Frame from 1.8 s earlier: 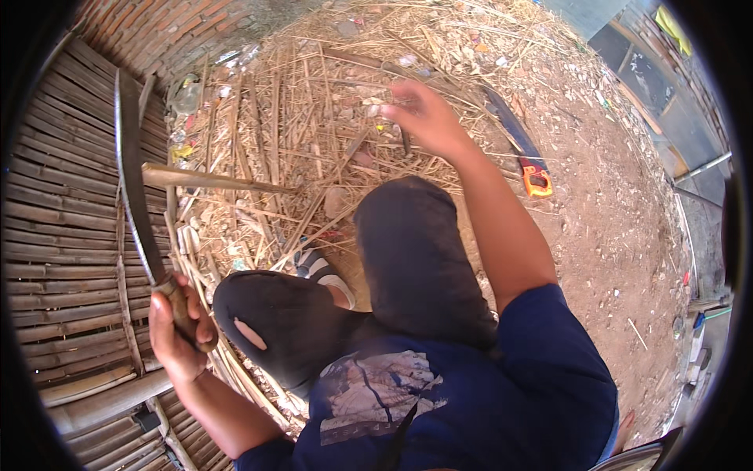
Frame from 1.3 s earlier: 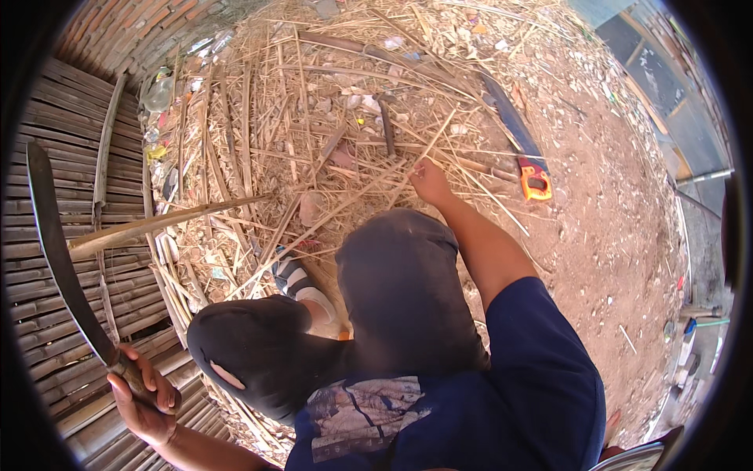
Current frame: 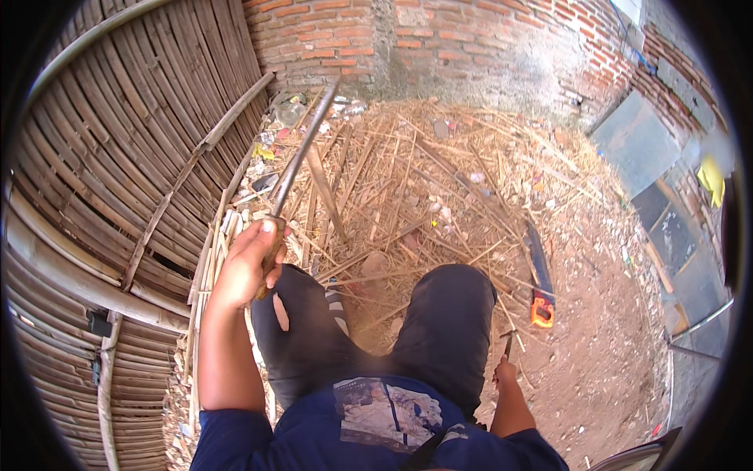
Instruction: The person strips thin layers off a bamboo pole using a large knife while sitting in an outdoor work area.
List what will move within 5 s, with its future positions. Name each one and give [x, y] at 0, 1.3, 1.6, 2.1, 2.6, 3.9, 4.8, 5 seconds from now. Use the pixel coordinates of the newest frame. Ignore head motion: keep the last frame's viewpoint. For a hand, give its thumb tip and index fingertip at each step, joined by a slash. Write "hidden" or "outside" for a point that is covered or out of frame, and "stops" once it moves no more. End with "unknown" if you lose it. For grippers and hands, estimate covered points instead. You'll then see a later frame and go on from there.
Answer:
machete with wooden handle: [289, 179] [313, 177] [308, 174] [310, 174] [312, 173] [301, 184] [291, 153] [299, 140]
long bamboo slat: [325, 192] [316, 194] [313, 194] [314, 190] [316, 189] [311, 185] [322, 171] [331, 165]
hammer with dark handle: [507, 349] [389, 96] [402, 83] [404, 87] [391, 100] [378, 126] [413, 108] [431, 109]
left hand: [270, 218]/[287, 233] [308, 220]/[326, 230] [304, 219]/[320, 231] [305, 217]/[322, 226] [306, 219]/[323, 229] [294, 218]/[310, 230] [273, 199]/[253, 201] [275, 182]/[256, 180]
right hand: [506, 350]/[500, 364] [410, 157]/[423, 150] [413, 152]/[424, 141] [405, 157]/[416, 149] [404, 167]/[414, 161] [389, 174]/[398, 180] [425, 150]/[421, 166] [449, 151]/[447, 160]

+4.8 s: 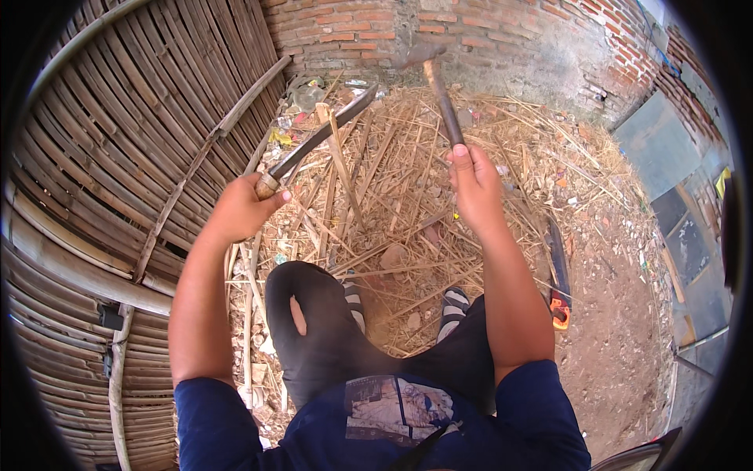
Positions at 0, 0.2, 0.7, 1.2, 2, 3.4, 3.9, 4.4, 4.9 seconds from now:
machete with wooden handle: [308, 145] [316, 131] [357, 138] [355, 138] [353, 148] [328, 147] [335, 151] [345, 159] [340, 165]
long bamboo slat: [341, 165] [352, 159] [387, 166] [385, 163] [380, 166] [355, 158] [362, 160] [372, 164] [371, 163]
hammer with dark handle: [444, 101] [463, 104] [439, 139] [444, 136] [464, 119] [483, 107] [430, 129] [410, 153] [412, 153]
left hand: [288, 196]/[267, 196] [290, 178]/[270, 175] [331, 181]/[302, 178] [334, 180]/[305, 178] [332, 188]/[302, 187] [315, 189]/[290, 192] [319, 193]/[297, 194] [326, 198]/[302, 197] [325, 200]/[301, 197]
right hand: [455, 147]/[449, 163] [481, 151]/[477, 158] [458, 168]/[460, 178] [465, 167]/[466, 174] [467, 164]/[464, 171] [486, 155]/[480, 159] [445, 169]/[447, 170] [425, 183]/[429, 188] [428, 181]/[435, 189]

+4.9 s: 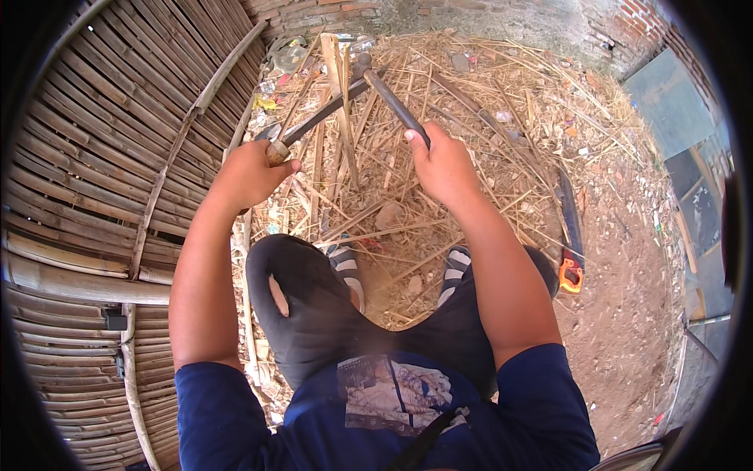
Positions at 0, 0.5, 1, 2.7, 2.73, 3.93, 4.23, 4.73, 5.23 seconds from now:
machete with wooden handle: [309, 124] [300, 112] [302, 119] [319, 136] [320, 135] [318, 139] [326, 146] [327, 136] [321, 139]
long bamboo slat: [345, 118] [329, 116] [330, 115] [339, 119] [340, 120] [333, 116] [330, 111] [340, 116] [333, 120]
hammer with dark handle: [392, 101] [388, 111] [443, 58] [411, 70] [422, 69] [392, 79] [380, 130] [400, 83] [372, 116]
left hand: [294, 165]/[269, 166] [292, 161]/[267, 164] [287, 164]/[266, 170] [307, 178]/[285, 177] [307, 177]/[286, 176] [307, 178]/[288, 177] [313, 184]/[294, 184] [319, 171]/[299, 172] [315, 174]/[298, 176]
right hand: [413, 133]/[424, 141] [414, 138]/[423, 146] [432, 107]/[432, 107] [418, 113]/[420, 115] [423, 111]/[423, 110] [401, 118]/[404, 121] [392, 152]/[403, 158] [402, 113]/[406, 118] [381, 135]/[391, 140]

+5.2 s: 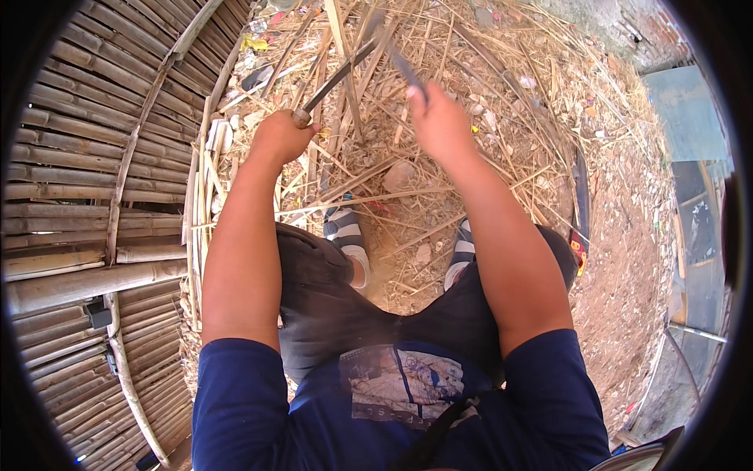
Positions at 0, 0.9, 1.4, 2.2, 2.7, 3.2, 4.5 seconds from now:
machete with wooden handle: [328, 86] [316, 95] [319, 107] [323, 108] [322, 112] [323, 121] [338, 108]
long bamboo slat: [345, 65] [325, 68] [328, 68] [326, 73] [319, 70] [315, 75] [313, 61]
hammer with dark handle: [402, 65] [381, 99] [378, 87] [396, 63] [385, 95] [374, 104] [507, 152]
left hand: [319, 130]/[297, 130] [308, 134]/[288, 138] [314, 139]/[293, 144] [315, 146]/[293, 148] [315, 149]/[298, 151] [315, 156]/[296, 159] [334, 131]/[336, 148]
right hand: [414, 91]/[422, 96] [399, 112]/[407, 124] [392, 107]/[401, 115] [404, 95]/[406, 103] [398, 118]/[405, 126] [388, 122]/[397, 129] [430, 136]/[435, 137]

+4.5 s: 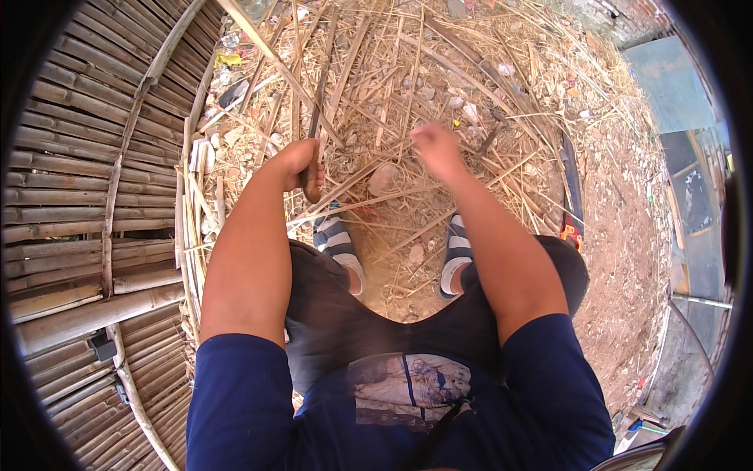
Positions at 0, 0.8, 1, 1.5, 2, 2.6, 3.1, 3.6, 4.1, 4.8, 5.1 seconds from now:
machete with wooden handle: [315, 118] [344, 140] [337, 144] [346, 140] [337, 141] [332, 140] [330, 151] [324, 146] [330, 149] [342, 157] [334, 155]
long bamboo slat: [286, 73] [274, 83] [251, 101] [250, 98] [252, 98] [248, 106] [237, 111] [237, 116] [229, 120] stops
left hand: [313, 142]/[318, 158] [258, 63]/[225, 78] [218, 57]/[197, 57] [221, 55]/[215, 53] [218, 56]/[213, 53] [208, 64]/[203, 65] [177, 68]/[176, 67] [169, 75]/[168, 74] [159, 77]/[161, 81] [159, 86]/[157, 90] [158, 87]/[157, 95]
right hand: [410, 137]/[416, 137] [368, 168]/[383, 161] [367, 172]/[382, 162] [371, 162]/[382, 160] [357, 165]/[373, 159] [357, 170]/[368, 169] [358, 181]/[374, 168] [345, 167]/[357, 156] [353, 176]/[365, 169] [366, 185]/[376, 174] [352, 176]/[363, 161]

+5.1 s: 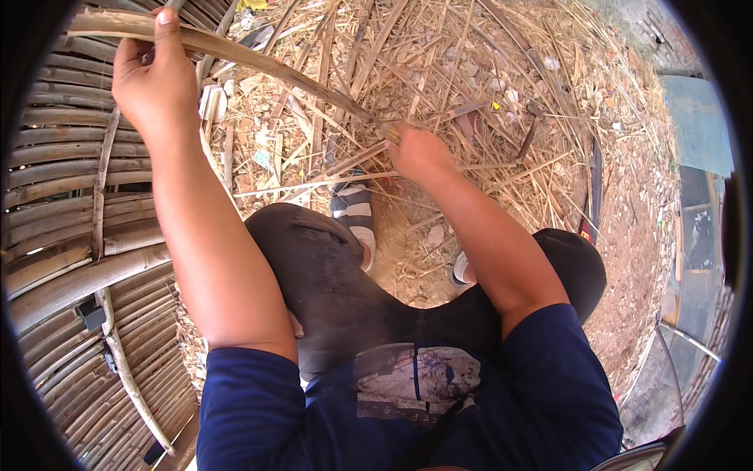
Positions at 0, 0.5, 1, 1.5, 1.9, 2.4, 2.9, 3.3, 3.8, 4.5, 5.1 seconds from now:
machete with wooden handle: [369, 117] [381, 123] [375, 128] [379, 117] [382, 124] [381, 136] [382, 134] [312, 113] [297, 117] [363, 138] [358, 152]
long bamboo slat: [253, 60] [248, 63] [253, 72] [249, 72] [245, 70] [241, 89] [243, 100] [239, 99] [235, 97] [241, 90] [241, 99]
left hand: [172, 10]/[169, 23] [160, 19]/[160, 32] [150, 31]/[152, 48] [147, 39]/[151, 54] [143, 39]/[147, 55] [116, 64]/[149, 36] [91, 93]/[141, 70] [88, 91]/[140, 81] [91, 91]/[143, 82] [98, 64]/[151, 63] [88, 85]/[140, 79]
right hand: [388, 144]/[400, 129] [400, 154]/[409, 143] [399, 161]/[408, 146] [398, 146]/[406, 140] [399, 157]/[411, 149] [399, 165]/[409, 154] [395, 152]/[400, 156] [346, 156]/[356, 141] [337, 160]/[349, 144] [373, 165]/[382, 155] [372, 175]/[384, 168]

